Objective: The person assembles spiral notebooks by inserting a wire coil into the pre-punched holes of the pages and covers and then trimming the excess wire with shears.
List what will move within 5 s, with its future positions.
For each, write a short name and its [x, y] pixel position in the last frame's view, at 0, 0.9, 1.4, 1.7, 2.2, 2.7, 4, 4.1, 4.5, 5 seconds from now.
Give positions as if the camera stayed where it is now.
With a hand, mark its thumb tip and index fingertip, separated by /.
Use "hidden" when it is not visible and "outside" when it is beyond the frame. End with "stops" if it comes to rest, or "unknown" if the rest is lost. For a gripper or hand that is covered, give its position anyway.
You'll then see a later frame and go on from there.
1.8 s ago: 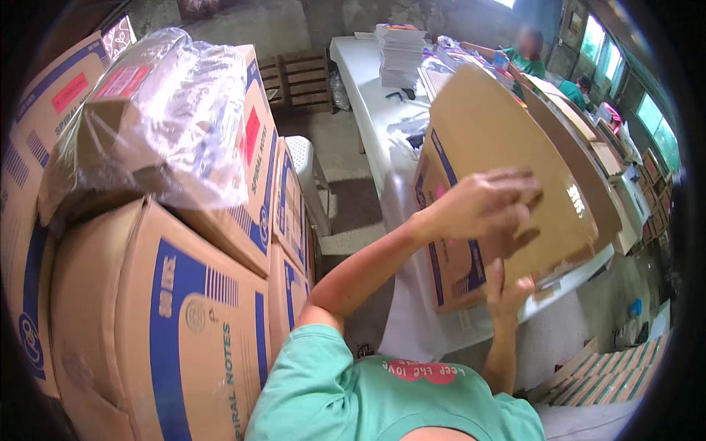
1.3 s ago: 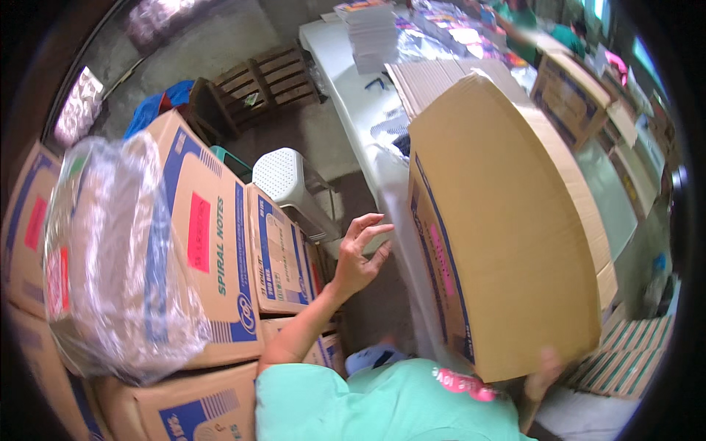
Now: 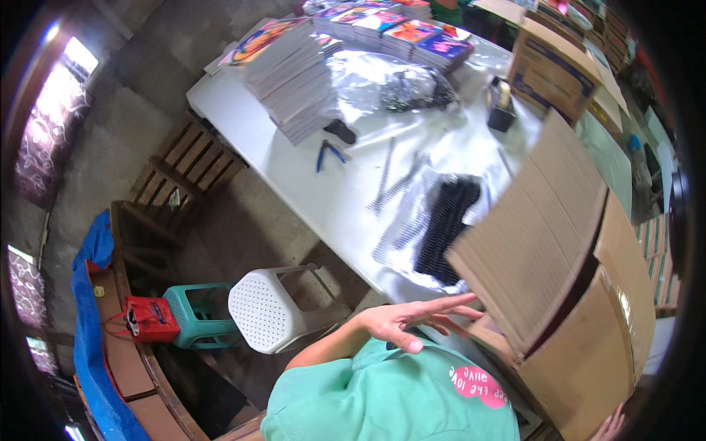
white plastic stool: [276, 309] [276, 309] [260, 299] [270, 291] [268, 260] hidden hidden hidden hidden hidden
colorful Glam Girl notebook: [265, 40] [265, 40] [265, 40] [265, 40] [265, 40] [265, 40] [267, 41] [266, 41] [279, 34] [261, 56]
left hand: [413, 347]/[466, 289] [263, 175]/[316, 186] [265, 254]/[260, 258] [261, 267]/[254, 267] [268, 206]/[263, 207] [292, 211]/[290, 210] [300, 141]/[293, 133] [301, 142]/[295, 135] [306, 139]/[301, 132] [279, 142]/[272, 131]

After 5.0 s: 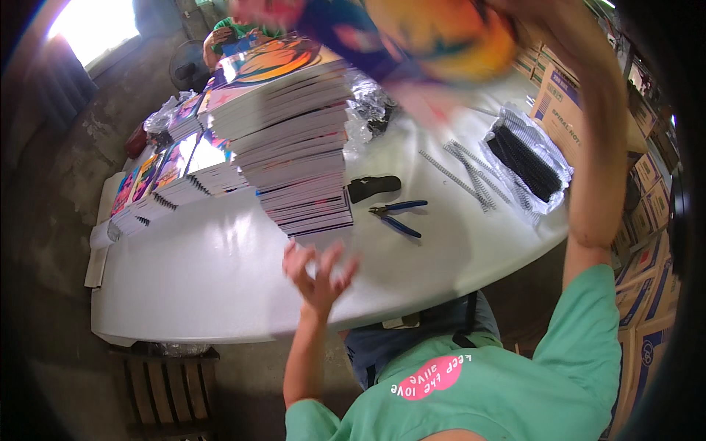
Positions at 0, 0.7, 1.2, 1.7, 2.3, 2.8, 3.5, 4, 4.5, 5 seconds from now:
colorful Glam Girl notebook: [408, 44] [400, 262] [402, 252] [400, 250] [399, 250] [400, 249] [405, 246] [401, 254] [410, 251] [407, 252]
black spiral wire coil: hidden [456, 176] [459, 169] [500, 184] [488, 222] [489, 225] [492, 226] [499, 247] [498, 244] [498, 235]
black rubber pad: [374, 187] [374, 187] [374, 187] [374, 187] [374, 187] [374, 187] [374, 187] [371, 185] [393, 196] [502, 196]
left hand: [360, 252]/[340, 247] [435, 262]/[421, 261] [440, 250]/[426, 230] [458, 237]/[435, 229] [458, 242]/[442, 231] [459, 240]/[443, 232] [443, 244]/[419, 236] [442, 260]/[421, 250] [448, 250]/[419, 247] [447, 247]/[416, 249]
right hand: [485, 20]/outside [396, 222]/[389, 193] [444, 161]/[436, 135] [489, 183]/[471, 159] [475, 229]/[466, 220] [474, 231]/[465, 226] [480, 233]/[471, 220] [394, 191]/[377, 178] [416, 200]/[404, 184] [467, 202]/[457, 198]

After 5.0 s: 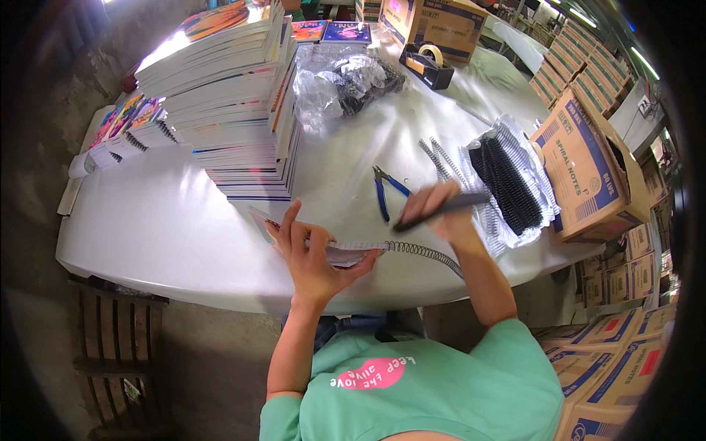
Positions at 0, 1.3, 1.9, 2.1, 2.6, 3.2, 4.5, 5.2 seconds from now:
colorful Glam Girl notebook: [320, 245] [332, 252] [352, 253] [352, 252] [353, 249] [345, 252] [326, 225] [327, 225]
black spiral wire coil: [427, 252] [393, 257] [398, 248] [393, 247] [369, 238] [355, 244] [357, 229] [357, 224]
black rubber pad: [441, 209] [388, 247] [392, 208] [396, 227] [316, 216] [291, 225] [401, 165] [401, 165]
blue-handled wire cutters: [386, 189] [386, 189] [386, 189] [386, 189] [386, 189] [386, 189] [412, 286] [359, 301]
left hand: [371, 250]/[331, 244] [337, 250]/[290, 227] [347, 247]/[296, 224] [343, 246]/[296, 224] [336, 238]/[274, 206] [332, 244]/[273, 204] [346, 260]/[334, 249] [330, 267]/[326, 255]
right hand: [404, 206]/[393, 198] [383, 228]/[369, 216] [359, 210]/[349, 206] [366, 220]/[346, 208] [342, 217]/[323, 206] [319, 211]/[296, 203] [397, 298]/[411, 258] [367, 306]/[351, 290]

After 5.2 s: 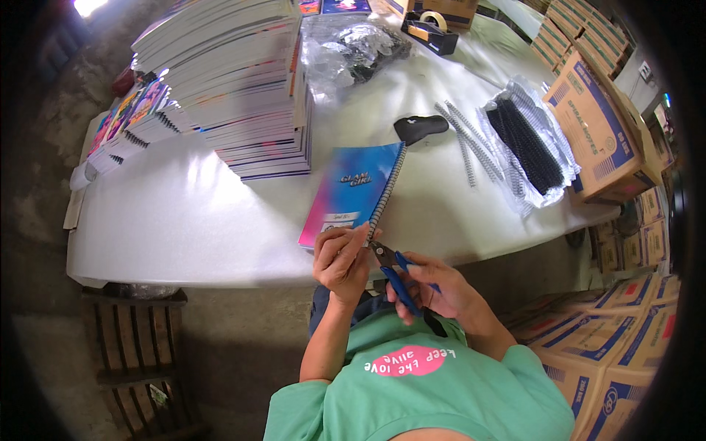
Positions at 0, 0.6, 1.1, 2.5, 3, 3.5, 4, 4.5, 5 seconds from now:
colorful Glam Girl notebook: [353, 196] [190, 243] [196, 226] [189, 221] stops
colorful Glam Girl notebook: outside outside outside [346, 221] [337, 222] stops
black spiral wire coil: [386, 193] [161, 245] [171, 220] stops
black spiral wire coil: hidden hidden hidden [472, 141] [488, 181] [454, 195] [445, 201] [448, 205] [441, 206]
blue-handled wire cutters: [397, 273] [428, 220] stops
left hand: [363, 239]/[360, 226] [164, 274]/[155, 275] [171, 258]/[160, 260] [375, 225]/[369, 200] [380, 222]/[361, 196] [390, 224]/[355, 196] [410, 214]/[359, 204] [408, 218]/[370, 219] [409, 220]/[370, 222]
right hand: [406, 277]/[386, 262] [403, 98]/[397, 71] outside [467, 148]/[468, 135] [472, 152]/[462, 139] [451, 187]/[435, 173] [429, 201]/[412, 196] [427, 198]/[413, 201] [419, 193]/[411, 201]

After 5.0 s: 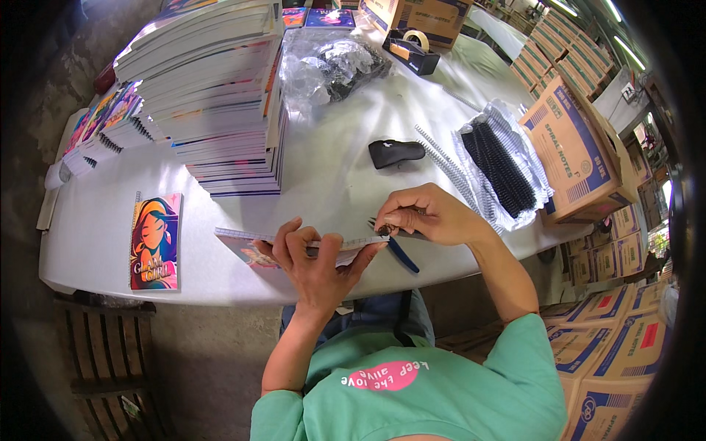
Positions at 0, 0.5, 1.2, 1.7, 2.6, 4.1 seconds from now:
colorful Glam Girl notebook: [300, 247] [300, 243] [296, 243] [300, 247] [293, 240] [300, 232]
black spiral wire coil: [410, 232] [418, 231] [410, 233] [412, 225] [402, 219] [386, 182]
left hand: [377, 244]/[338, 247] [374, 243]/[336, 243] [369, 237]/[344, 216] [358, 239]/[323, 228] [358, 224]/[335, 210] [391, 208]/[370, 202]
right hand: [388, 219]/[379, 226] [409, 228]/[390, 228] [392, 239]/[383, 227] [392, 238]/[389, 216] [388, 225]/[385, 205] [397, 184]/[380, 170]

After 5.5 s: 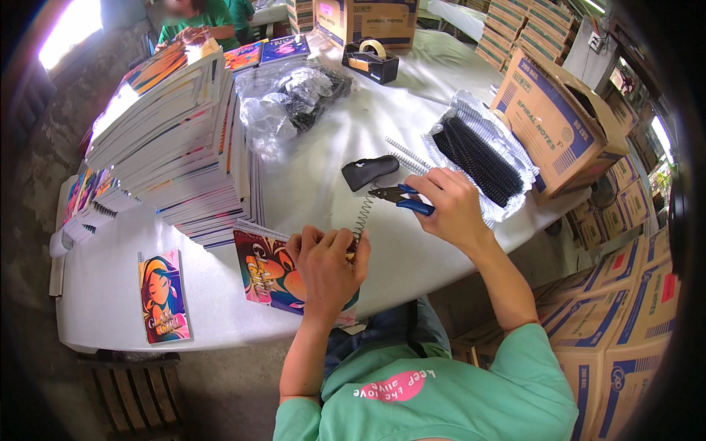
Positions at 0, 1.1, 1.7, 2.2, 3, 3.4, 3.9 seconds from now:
colorful Glam Girl notebook: [289, 273] [283, 273] [280, 281] [280, 279] [278, 283] stops
black spiral wire coil: [361, 224] [350, 221] [395, 243] [381, 241] [381, 255] [380, 257] [388, 259]
blue-handled wire cutters: [404, 197] [409, 193] [383, 219] stops
left hand: [362, 234]/[348, 249] [355, 232]/[342, 249] [370, 249]/[338, 247] [359, 257]/[337, 251] [364, 261]/[342, 240] [342, 268]/[311, 265] [347, 273]/[313, 269]
right hand: [413, 212]/[406, 183] [411, 206]/[412, 187] [409, 225]/[393, 215] [382, 244]/[371, 235] [386, 260]/[367, 249] [378, 261]/[363, 250] [385, 172]/[371, 164]

